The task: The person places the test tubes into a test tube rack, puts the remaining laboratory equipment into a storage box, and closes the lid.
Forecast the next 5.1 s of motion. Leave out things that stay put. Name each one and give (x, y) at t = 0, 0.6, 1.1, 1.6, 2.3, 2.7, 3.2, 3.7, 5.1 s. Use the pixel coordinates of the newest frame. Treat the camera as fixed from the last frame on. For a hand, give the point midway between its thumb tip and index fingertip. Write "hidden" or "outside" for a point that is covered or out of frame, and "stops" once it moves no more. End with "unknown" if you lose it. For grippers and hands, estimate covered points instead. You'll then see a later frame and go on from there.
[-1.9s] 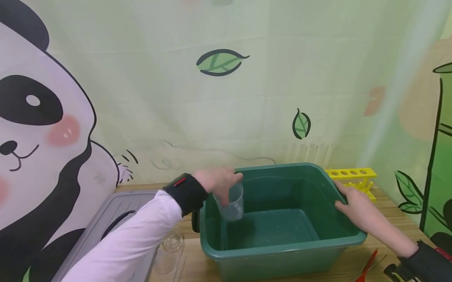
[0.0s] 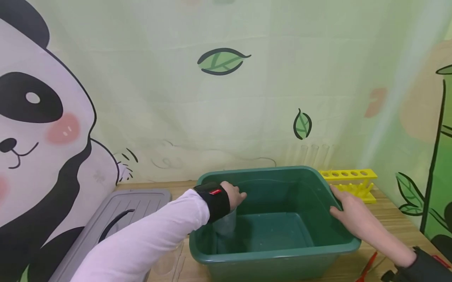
left hand: (232, 198) (234, 207) (233, 210) (229, 213) (244, 203) (229, 168) (186, 177) (174, 207) (172, 222)

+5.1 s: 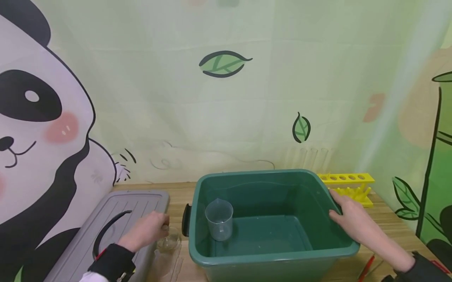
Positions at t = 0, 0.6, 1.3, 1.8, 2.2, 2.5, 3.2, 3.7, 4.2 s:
glass alcohol lamp with white wick: (168, 240) (161, 217) (166, 181) (191, 180) (208, 184) (218, 200) (222, 228) (224, 239) (225, 244)
left hand: (170, 224) (164, 206) (169, 173) (191, 170) (207, 175) (216, 186) (228, 209) (230, 220) (230, 223)

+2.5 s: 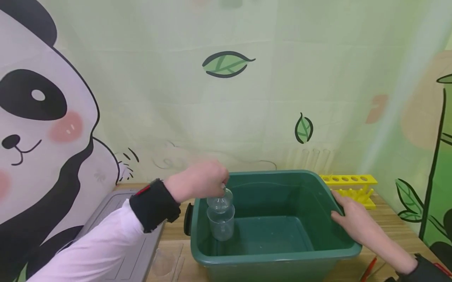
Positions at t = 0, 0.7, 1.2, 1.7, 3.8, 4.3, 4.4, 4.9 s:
glass alcohol lamp with white wick: (220, 199) (224, 227) (226, 238) (227, 243) (222, 252) stops
left hand: (218, 186) (230, 209) (232, 220) (231, 222) (241, 234) (251, 218) (250, 215) (234, 193)

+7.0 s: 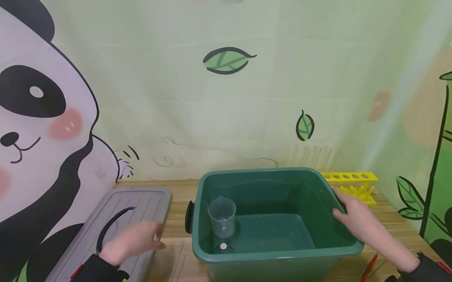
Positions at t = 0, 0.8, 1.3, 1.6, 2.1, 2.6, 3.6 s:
clear plastic funnel: (163, 261) (164, 260) (163, 249) (157, 228) (173, 187) (208, 182) (250, 225)
left hand: (165, 235) (166, 244) (161, 229) (157, 212) (167, 174) (204, 169) (254, 202)

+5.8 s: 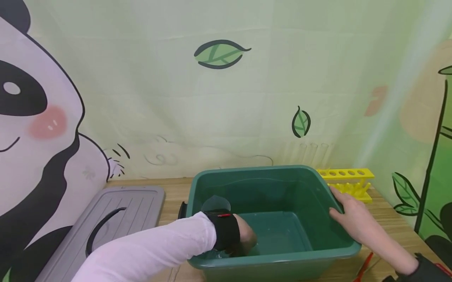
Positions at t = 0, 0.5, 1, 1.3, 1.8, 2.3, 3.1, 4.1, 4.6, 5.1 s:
clear plastic dropper: (174, 271) (174, 271) (174, 271) (174, 271) (174, 271) (174, 271) (174, 271) (177, 266) (176, 267) (174, 259)

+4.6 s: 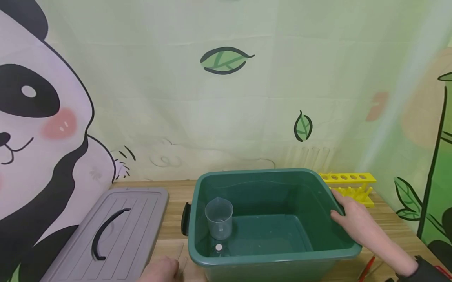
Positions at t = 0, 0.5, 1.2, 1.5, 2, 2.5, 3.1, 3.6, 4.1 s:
clear plastic dropper: (180, 266) (178, 257) (155, 213) (159, 189) (209, 169) (256, 185) (275, 196) (279, 205) (279, 210)
left hand: (181, 273) (175, 260) (155, 214) (159, 187) (201, 166) (247, 183) (265, 192) (269, 195) (270, 198)

